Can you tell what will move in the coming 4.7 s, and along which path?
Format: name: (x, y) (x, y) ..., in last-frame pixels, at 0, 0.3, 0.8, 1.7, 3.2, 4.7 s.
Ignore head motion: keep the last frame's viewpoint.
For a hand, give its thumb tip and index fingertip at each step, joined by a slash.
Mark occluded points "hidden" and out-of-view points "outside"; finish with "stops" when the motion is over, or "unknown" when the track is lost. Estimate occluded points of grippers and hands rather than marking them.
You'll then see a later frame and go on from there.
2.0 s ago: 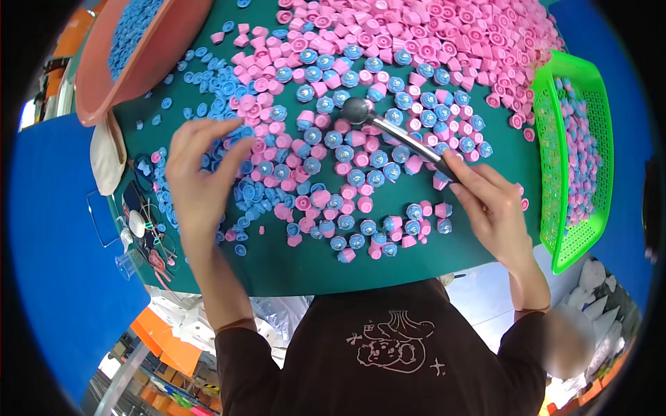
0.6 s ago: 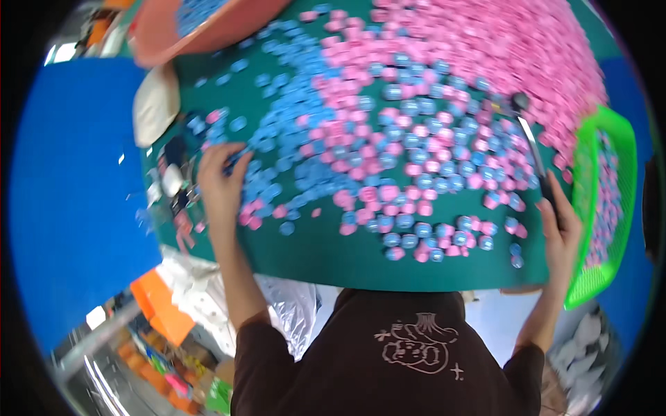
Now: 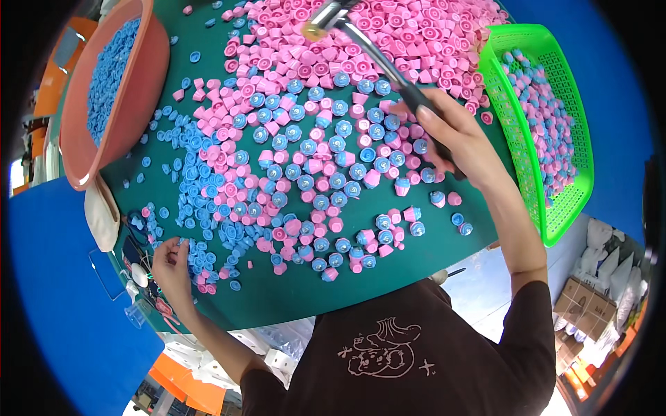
mallet with steel shaft and black grip: (387, 69) (341, 72) (446, 90) (463, 124) (435, 135) (284, 111)
small blue plastic cap: (184, 241) (175, 231) hidden hidden hidden hidden
small blue plastic cap: hidden hidden hidden (330, 146) (352, 106) hidden
left hand: (184, 242)/(175, 240) (176, 231)/(170, 231) (349, 134)/(358, 116) (318, 156)/(313, 143) (350, 118)/(344, 98) (189, 219)/(178, 213)
right hand: (419, 110)/(402, 102) (373, 103)/(365, 99) (467, 149)/(461, 121) (478, 175)/(473, 150) (457, 180)/(456, 152) (336, 138)/(312, 106)

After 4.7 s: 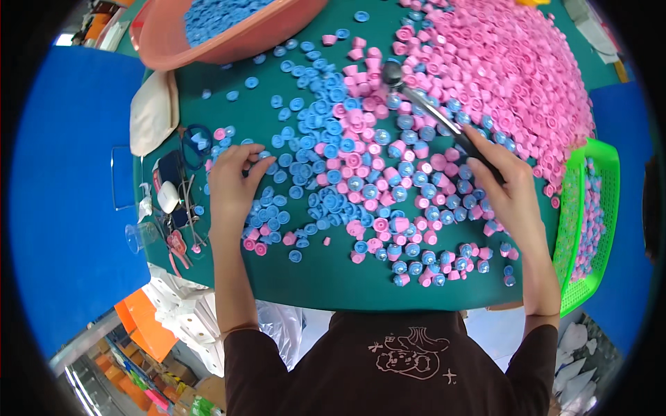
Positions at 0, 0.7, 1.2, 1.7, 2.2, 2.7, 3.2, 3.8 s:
mallet with steel shaft and black grip: (441, 119) (449, 122) (443, 109) (452, 111) (426, 120) (454, 100) (460, 117) (460, 118)
small blue plastic cap: (265, 156) (289, 135) (357, 123) (388, 92) (393, 94) stops
left hand: (268, 161)/(259, 150) (286, 147)/(279, 129) (351, 135)/(350, 118) (379, 103)/(381, 87) (323, 76)/(321, 59) (286, 101)/(284, 90) (377, 99)/(379, 87) (376, 100)/(378, 83)
right hand: (473, 166)/(468, 130) (484, 173)/(479, 133) (478, 155)/(470, 120) (484, 160)/(480, 122) (466, 169)/(457, 128) (483, 155)/(480, 114) (486, 166)/(485, 128) (485, 170)/(486, 131)

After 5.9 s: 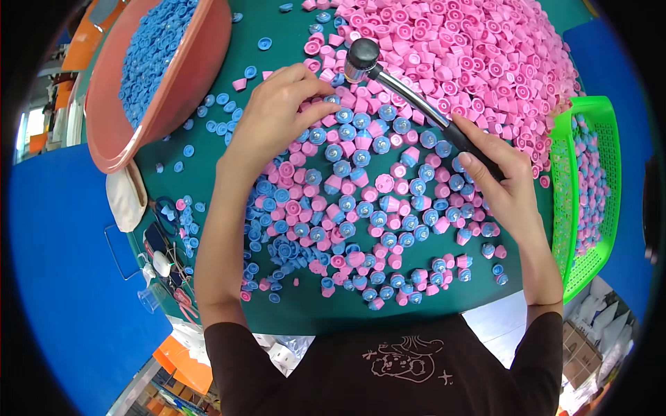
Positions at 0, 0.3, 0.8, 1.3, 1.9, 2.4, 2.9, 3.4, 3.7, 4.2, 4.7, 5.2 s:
mallet with steel shaft and black grip: (425, 106) (412, 114) (418, 99) (422, 114) (429, 128) (433, 133) (459, 120) (441, 127) (430, 128) (467, 136) (470, 129) (470, 126)
small blue plastic cap: hidden hidden hidden (201, 205) (215, 199) (220, 205) (365, 105) (369, 104) (369, 104) (369, 104) (369, 104) hidden
small blue plastic cap: hidden hidden hidden hidden hidden hidden hidden hidden hidden (230, 186) (222, 192) (383, 103)
left hand: (331, 106)/(328, 91) (334, 108)/(325, 93) (187, 170)/(182, 162) (198, 209)/(193, 206) (218, 207)/(211, 197) (218, 210)/(209, 199) (359, 115)/(358, 95) (349, 112)/(344, 88) (208, 169)/(199, 160) (231, 194)/(221, 183) (227, 198)/(217, 187) (380, 113)/(387, 77)
right hand: (463, 157)/(458, 115) (456, 164)/(446, 122) (457, 156)/(450, 115) (461, 164)/(452, 124) (471, 177)/(463, 136) (470, 178)/(464, 140) (487, 173)/(487, 132) (479, 183)/(476, 139) (473, 174)/(464, 135) (491, 182)/(490, 147) (491, 177)/(491, 140) (495, 179)/(496, 140)

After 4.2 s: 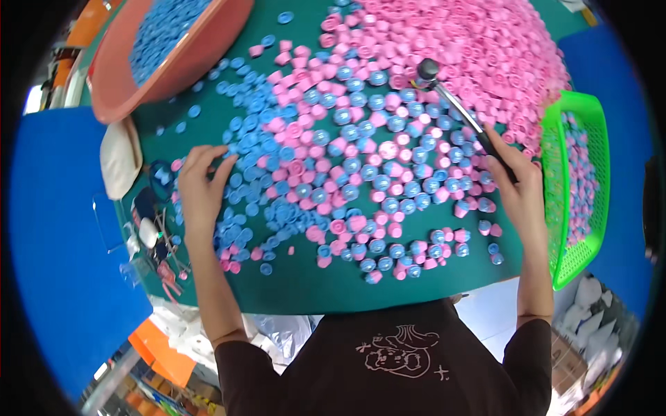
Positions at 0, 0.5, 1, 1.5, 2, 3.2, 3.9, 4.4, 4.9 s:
mallet with steel shaft and black grip: (466, 116) (469, 109) (469, 106) (460, 112) (474, 108) (473, 132) (485, 130) (487, 121) (482, 128)
small blue plastic cap: (231, 152) (222, 159) (392, 77) (398, 81) (400, 82) hidden hidden hidden hidden
small blue plastic cap: hidden hidden hidden hidden hidden hidden (218, 183) (312, 116) (426, 95)
left hand: (231, 160)/(223, 149) (226, 165)/(218, 152) (388, 86)/(397, 54) (392, 89)/(406, 55) (208, 140)/(198, 124) (216, 191)/(213, 179) (219, 191)/(211, 178) (302, 132)/(294, 112) (422, 101)/(421, 86)
right hand: (488, 160)/(487, 126) (489, 154)/(489, 120) (492, 156)/(493, 120) (486, 161)/(486, 124) (494, 161)/(494, 124) (495, 179)/(497, 143) (504, 178)/(505, 147) (503, 170)/(505, 137) (501, 175)/(505, 141)

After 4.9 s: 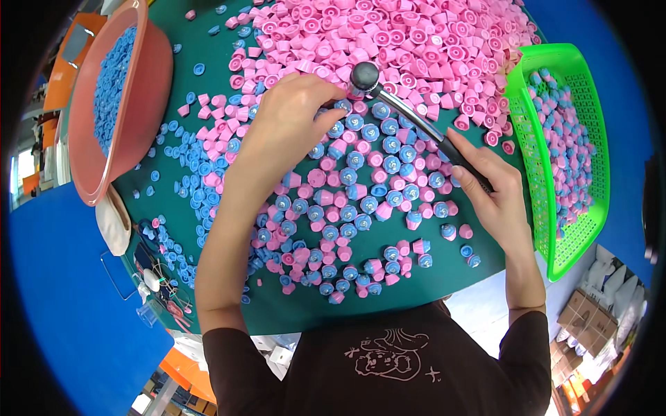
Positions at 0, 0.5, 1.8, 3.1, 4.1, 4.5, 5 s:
mallet with steel shaft and black grip: (420, 123) (402, 128) (407, 115) (387, 98) (428, 94) (425, 106) (416, 106)
small blue plastic cap: hidden hidden (194, 230) (319, 91) hidden hidden hidden
small blue plastic cap: hidden hidden hidden hidden hidden (194, 252) (188, 216)
left hand: (342, 114)/(337, 98) (272, 128)/(263, 107) (197, 235)/(189, 228) (302, 103)/(290, 82) (211, 263)/(201, 257) (196, 254)/(190, 250) (199, 221)/(185, 211)
right hand: (454, 172)/(451, 131) (448, 179)/(439, 138) (443, 164)/(433, 125) (437, 151)/(425, 106) (464, 148)/(461, 111) (459, 154)/(458, 117) (451, 156)/(445, 118)

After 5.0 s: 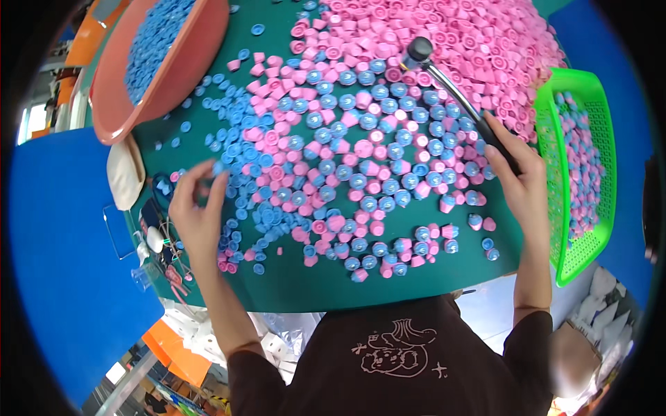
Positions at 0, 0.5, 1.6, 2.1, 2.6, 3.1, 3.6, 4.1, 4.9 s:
mallet with steel shaft and black grip: (464, 102) (467, 105) (477, 116) (477, 101) (478, 110) (476, 114) (474, 105) (494, 113) (490, 115)
small blue plastic cap: (219, 167) (394, 76) hidden hidden hidden hidden hidden hidden hidden
small blue plastic cap: (200, 219) (200, 219) (200, 219) (292, 117) (422, 66) (423, 75) (423, 76) hidden hidden
left hand: (229, 175)/(217, 162) (389, 83)/(391, 68) (219, 204)/(211, 197) (280, 131)/(270, 114) (401, 81)/(396, 62) (415, 86)/(411, 70) (314, 82)/(306, 62) (235, 109)/(229, 102) (224, 147)/(219, 138)
right hand: (488, 151)/(488, 117) (492, 154)/(493, 118) (505, 164)/(503, 131) (500, 153)/(499, 117) (502, 159)/(502, 123) (500, 163)/(501, 128) (499, 156)/(498, 119) (513, 165)/(517, 133) (510, 167)/(515, 133)

